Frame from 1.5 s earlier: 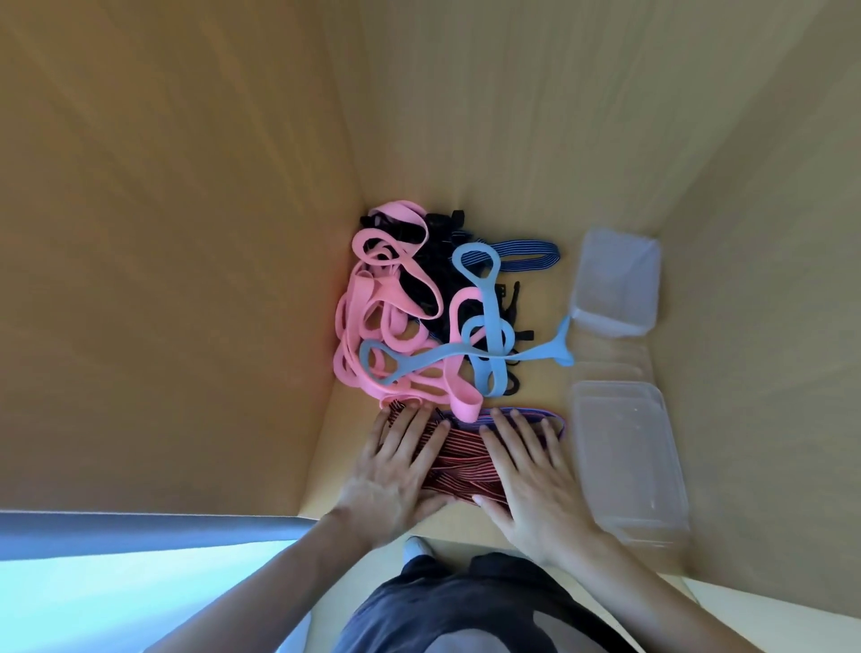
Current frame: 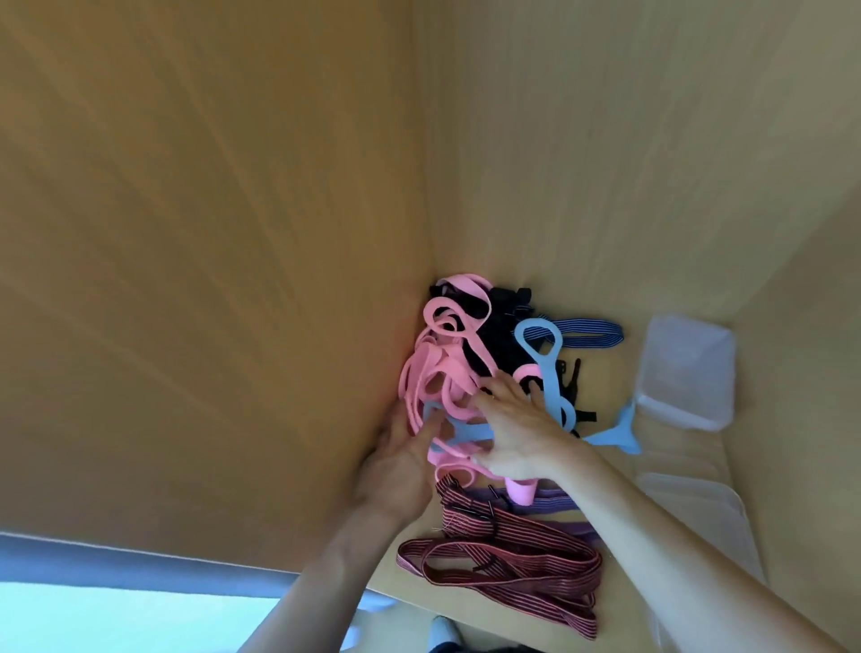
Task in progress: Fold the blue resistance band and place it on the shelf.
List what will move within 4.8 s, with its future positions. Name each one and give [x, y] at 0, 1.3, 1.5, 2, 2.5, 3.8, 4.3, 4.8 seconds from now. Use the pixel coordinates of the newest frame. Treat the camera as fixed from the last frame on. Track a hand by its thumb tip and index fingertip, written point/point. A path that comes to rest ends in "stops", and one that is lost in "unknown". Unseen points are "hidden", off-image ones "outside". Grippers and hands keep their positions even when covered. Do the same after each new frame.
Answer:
blue striped elastic band: [584, 331] [584, 331] [584, 331] [584, 331] [584, 331] [619, 330] [561, 335] [591, 247]
pink and light blue rubber band bundle: [464, 377] [487, 376] [487, 376] [480, 355] [452, 345] [479, 356] [465, 350] [459, 346]
left hand: [417, 464]/[437, 407] [433, 354]/[447, 329] [433, 389]/[461, 335] [437, 405]/[453, 349] [430, 403]/[430, 354] [469, 403]/[464, 333] [476, 418]/[476, 349] [492, 412]/[490, 348]
right hand: [465, 452]/[471, 405] [501, 445]/[536, 395] [529, 453]/[536, 410] [504, 320]/[491, 307] [417, 201]/[410, 191] [536, 327]/[542, 317] [578, 344]/[572, 345] [565, 209]/[579, 213]

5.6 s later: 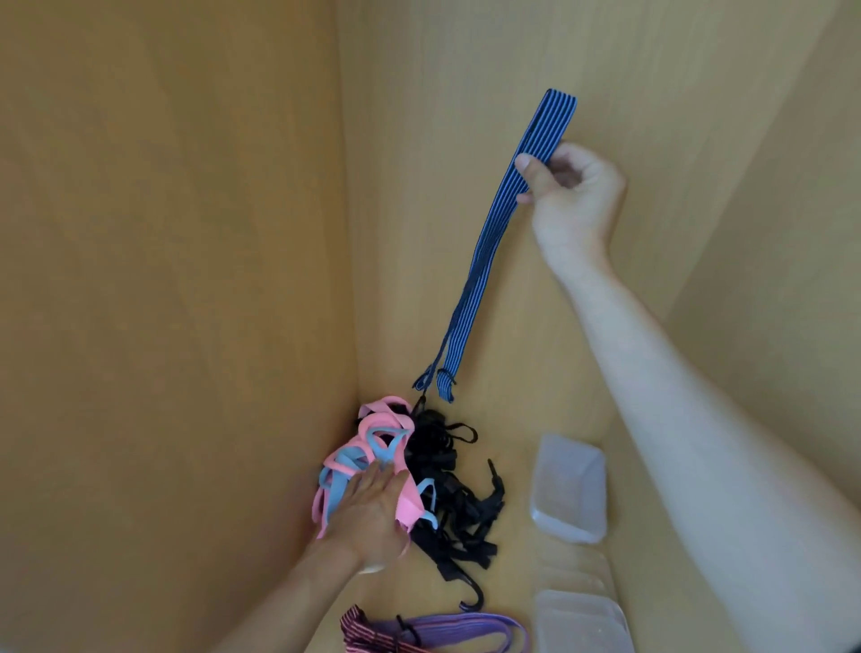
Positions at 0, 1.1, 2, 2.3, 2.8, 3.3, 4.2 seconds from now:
blue striped elastic band: [491, 242] [516, 274] [523, 277] [528, 266] [533, 283] [515, 309] [529, 261]
pink and light blue rubber band bundle: [375, 460] [385, 501] stops
left hand: [405, 520]/[403, 463] [423, 403]/[429, 411] [407, 438]/[407, 435] [401, 434]/[403, 443] [405, 423]/[391, 439] [380, 414]/[398, 405] [429, 433]/[409, 444]
right hand: [520, 165]/[529, 167] [544, 180]/[554, 182] [570, 195]/[579, 198] [580, 169]/[588, 166] [572, 199]/[575, 194] [537, 226]/[541, 226] [559, 165]/[566, 161]

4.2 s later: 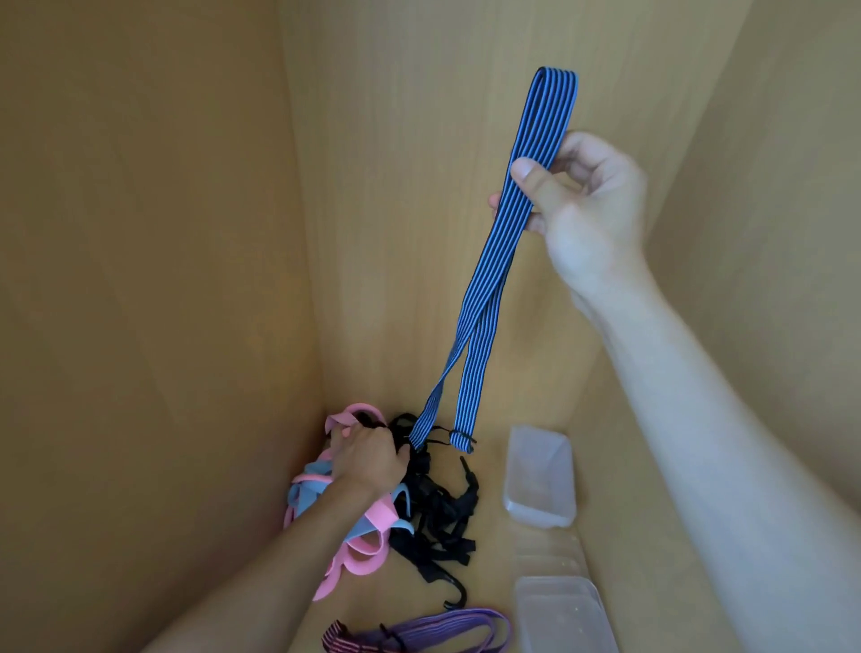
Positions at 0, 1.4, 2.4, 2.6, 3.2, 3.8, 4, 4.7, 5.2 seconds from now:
blue striped elastic band: [494, 267] [511, 300] [546, 358] [533, 405] [502, 466] [437, 523] [425, 590] outside outside
left hand: [403, 441]/[384, 453] [421, 486]/[431, 486] [499, 440]/[504, 451] [488, 455]/[488, 450] [502, 386]/[476, 407] [388, 450]/[370, 479] [359, 509]/[361, 540] [326, 642]/[315, 620] [336, 616]/[350, 601]
right hand: [516, 173]/[523, 170] [527, 199]/[528, 199] [587, 240]/[583, 263] [604, 342]/[605, 356] [475, 530]/[456, 535] [468, 555]/[451, 568] [473, 579]/[488, 637] [463, 644]/[472, 615] outside

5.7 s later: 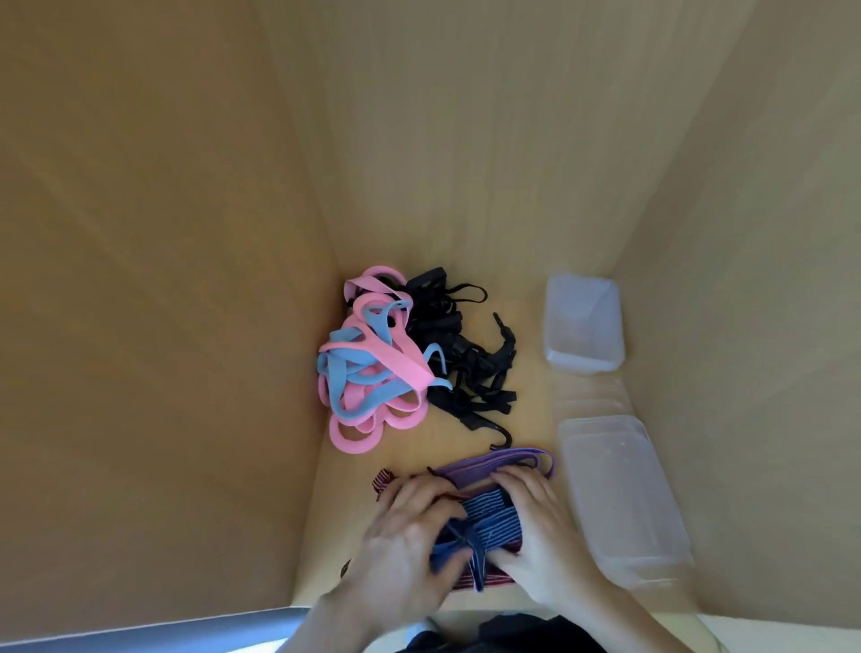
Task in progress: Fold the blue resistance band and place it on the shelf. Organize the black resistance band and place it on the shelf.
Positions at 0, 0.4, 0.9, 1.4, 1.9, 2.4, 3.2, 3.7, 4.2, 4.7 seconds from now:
blue striped elastic band: [471, 528] [454, 513] [447, 514] [437, 498] [445, 495] stops
pink and light blue rubber band bundle: [377, 361] [377, 361] [377, 361] [377, 361] [377, 361] [377, 361] [385, 329] [380, 342] [376, 333] [368, 339]
tangled black strap with hooks: [463, 355] [463, 355] [463, 355] [463, 355] [463, 355] [451, 338] [483, 312] [440, 311] [433, 330] [444, 346]
left hand: [470, 554]/[464, 519] [459, 516]/[441, 466] [438, 557]/[443, 464] [439, 558]/[430, 451] [440, 567]/[429, 457] [429, 480]/[401, 415] [393, 376]/[388, 361] [367, 363]/[383, 328] [382, 367]/[384, 347] [398, 365]/[401, 312]
right hand: [482, 548]/[490, 472] [478, 523]/[478, 457] [490, 511]/[478, 449] [481, 517]/[465, 459] [473, 430]/[487, 376] [463, 390]/[478, 364] [499, 328]/[495, 325] [437, 343]/[455, 272] [433, 346]/[429, 301] [434, 365]/[444, 331]

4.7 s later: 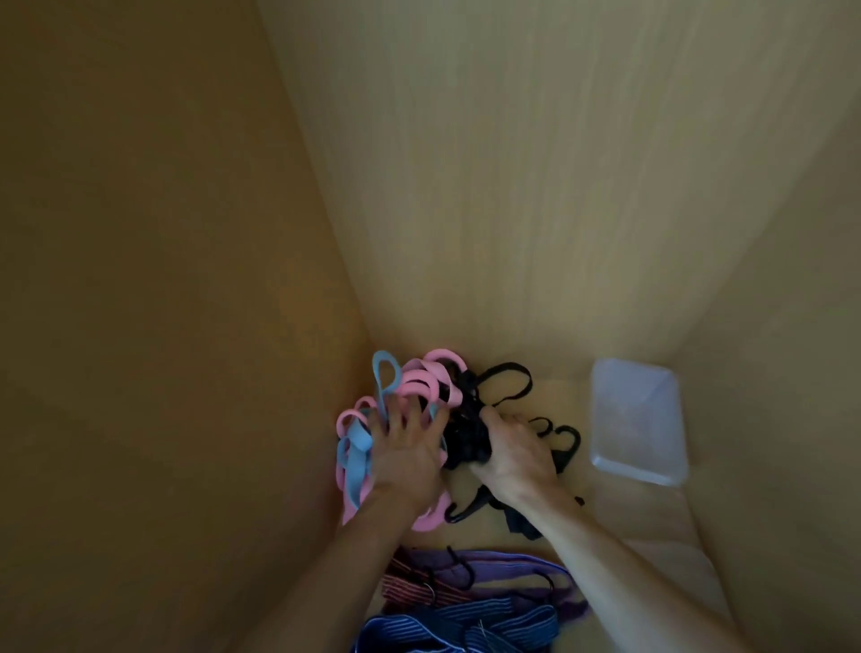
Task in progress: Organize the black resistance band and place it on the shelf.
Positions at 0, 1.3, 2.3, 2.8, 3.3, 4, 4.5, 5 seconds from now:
pink and light blue rubber band bundle: [397, 424] [400, 444] [402, 437] [402, 437] [402, 437] [416, 438] [412, 429] [399, 417]
tangled black strap with hooks: [478, 438] [522, 398] [538, 427] [525, 418] [546, 424] [540, 417] [535, 426] [535, 426]
left hand: [426, 455]/[434, 396] [471, 463]/[438, 387] [493, 449]/[509, 433] [511, 441]/[522, 410] [516, 434]/[497, 391] [403, 515]/[382, 456] [421, 514]/[389, 425] [387, 471]/[371, 417]
right hand: [465, 459]/[478, 420] [508, 410]/[526, 378] [530, 411]/[532, 401] [516, 410]/[542, 395] [528, 511]/[549, 451] [509, 495]/[522, 446] [438, 528]/[424, 431] [398, 477]/[408, 407]

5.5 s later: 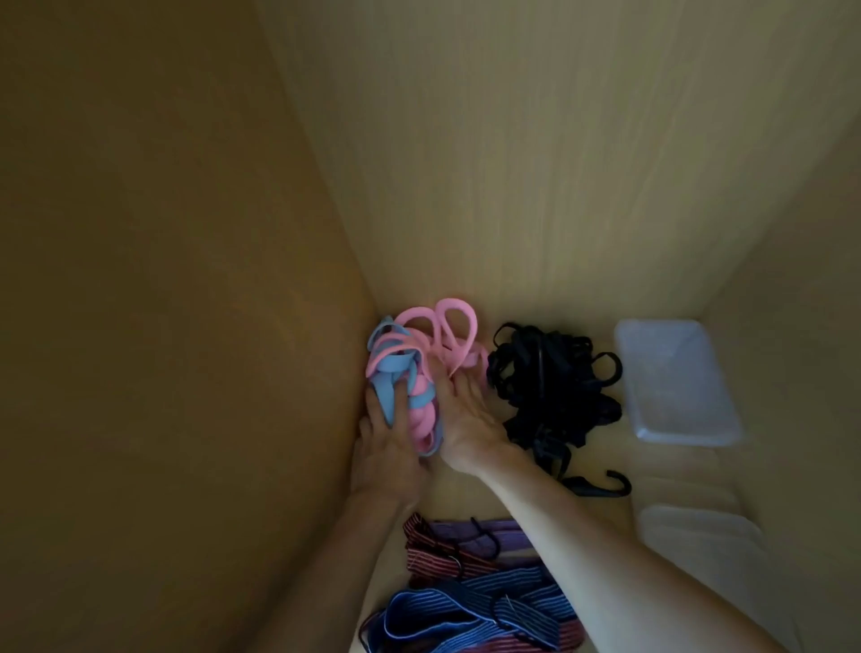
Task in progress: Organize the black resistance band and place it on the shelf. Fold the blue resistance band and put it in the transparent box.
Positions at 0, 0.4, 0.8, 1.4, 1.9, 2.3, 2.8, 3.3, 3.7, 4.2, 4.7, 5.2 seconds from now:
blue striped elastic band: [471, 613] [471, 613] [471, 613] [471, 613] [471, 613] [512, 652] [493, 622] [458, 541] [458, 557] [466, 515] [470, 525] [470, 525]
pink and light blue rubber band bundle: [420, 369] [417, 373] [411, 376] [422, 382] [415, 389] stops
tangled black strap with hooks: [554, 390] [554, 390] [554, 390] [546, 389] [540, 390] [541, 423] stops
red striped elastic band: [444, 564] [444, 564] [444, 564] [444, 564] [444, 564] outside [487, 636] [461, 557] [466, 577] [471, 540] [508, 547] [508, 547]
purple elastic band: [491, 537] [491, 537] [491, 537] [491, 537] [491, 537] [491, 537] [533, 535] [493, 488] [500, 495] [500, 467] [517, 479] [517, 479]
small transparent plastic box: [675, 381] [675, 381] [675, 381] [675, 381] [675, 381] [675, 381] [675, 381] [675, 381] [675, 381] [675, 381] [674, 383] [664, 395]
left hand: [428, 444]/[395, 374] [442, 468]/[408, 383] [434, 462]/[410, 379] [447, 472]/[409, 392] [463, 516]/[443, 457] outside/[477, 528] [463, 638]/[475, 516] [442, 554]/[436, 469] [464, 578]/[431, 497] [470, 520]/[446, 458] [477, 544]/[456, 466] [441, 544]/[423, 467]
right hand: [416, 434]/[437, 349] [431, 401]/[462, 331] [433, 374]/[467, 340] [492, 421]/[509, 353] [536, 449]/[565, 401] outside/[525, 551] [492, 641]/[506, 526] [463, 557]/[480, 479] [473, 582]/[491, 489] [473, 537]/[494, 460] [680, 462]/[675, 428] [672, 490]/[653, 473]

